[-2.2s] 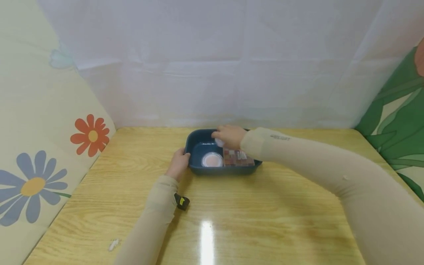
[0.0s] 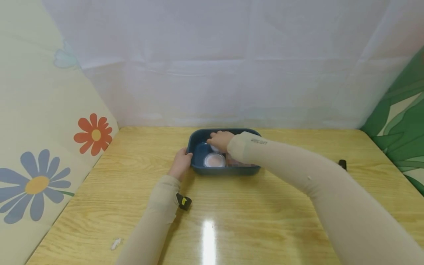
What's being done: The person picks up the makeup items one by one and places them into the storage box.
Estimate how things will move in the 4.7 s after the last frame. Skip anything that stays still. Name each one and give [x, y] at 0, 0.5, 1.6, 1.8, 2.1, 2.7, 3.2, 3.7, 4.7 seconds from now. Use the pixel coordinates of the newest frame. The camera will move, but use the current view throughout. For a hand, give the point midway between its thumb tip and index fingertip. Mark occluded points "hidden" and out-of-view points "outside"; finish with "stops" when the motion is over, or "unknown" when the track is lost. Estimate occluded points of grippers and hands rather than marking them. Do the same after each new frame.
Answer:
right hand: [215, 149] [215, 149] [222, 152] [223, 147] [224, 147] [232, 147] [238, 149] [243, 150] [251, 152]

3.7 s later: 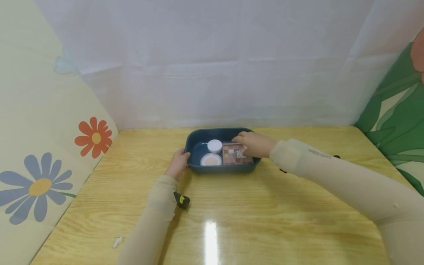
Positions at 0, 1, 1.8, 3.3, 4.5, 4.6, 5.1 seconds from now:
right hand: [240, 148] [247, 150] [251, 151] [261, 152] [273, 154] [274, 154] unknown

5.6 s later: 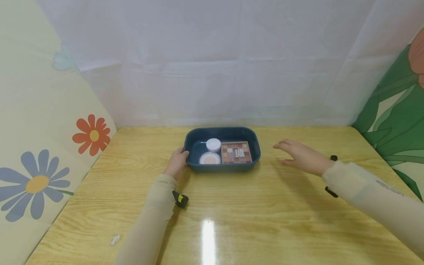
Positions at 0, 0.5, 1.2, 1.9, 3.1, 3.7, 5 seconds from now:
right hand: [280, 156] [283, 157] [287, 159] [292, 161] [298, 165] [303, 167] [311, 167]

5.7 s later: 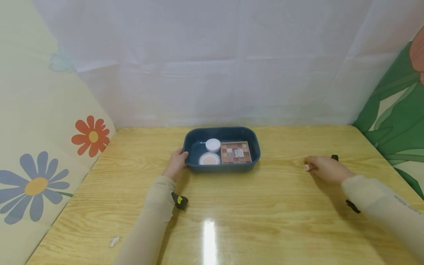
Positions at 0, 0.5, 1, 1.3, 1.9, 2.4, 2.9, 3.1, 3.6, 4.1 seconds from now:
slim beige makeup tube: [309, 169] [308, 168] [307, 167] [304, 164] [302, 160] [300, 161] [297, 161] [297, 161] [291, 161] [286, 162]
right hand: [310, 171] [309, 170] [308, 169] [305, 166] [301, 159] [299, 157] [296, 154] [294, 154] [288, 154] [283, 156]

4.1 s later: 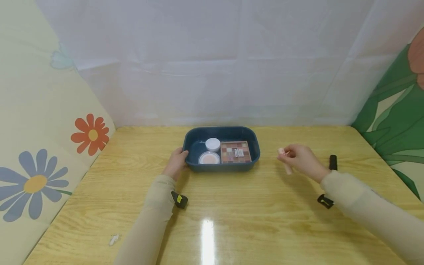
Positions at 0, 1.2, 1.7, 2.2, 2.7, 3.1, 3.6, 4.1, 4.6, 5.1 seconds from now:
slim beige makeup tube: [286, 161] [274, 161] [267, 161] [261, 159] [257, 157] [255, 156] [251, 153] [247, 151] [241, 148] [235, 146]
right hand: [282, 156] [270, 157] [264, 157] [257, 157] [253, 154] [250, 153] [247, 151] [242, 148] [238, 145] [232, 144]

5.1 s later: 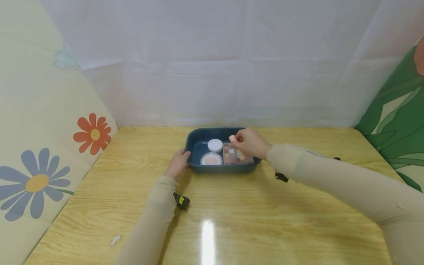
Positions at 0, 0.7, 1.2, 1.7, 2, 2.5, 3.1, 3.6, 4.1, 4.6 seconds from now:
slim beige makeup tube: [238, 147] [228, 146] [221, 146] [216, 146] [213, 145] [210, 144] [206, 145] [202, 148] [197, 153] [196, 157]
right hand: [234, 145] [225, 145] [218, 144] [212, 145] [210, 145] [207, 144] [203, 143] [200, 147] [196, 150] [196, 148]

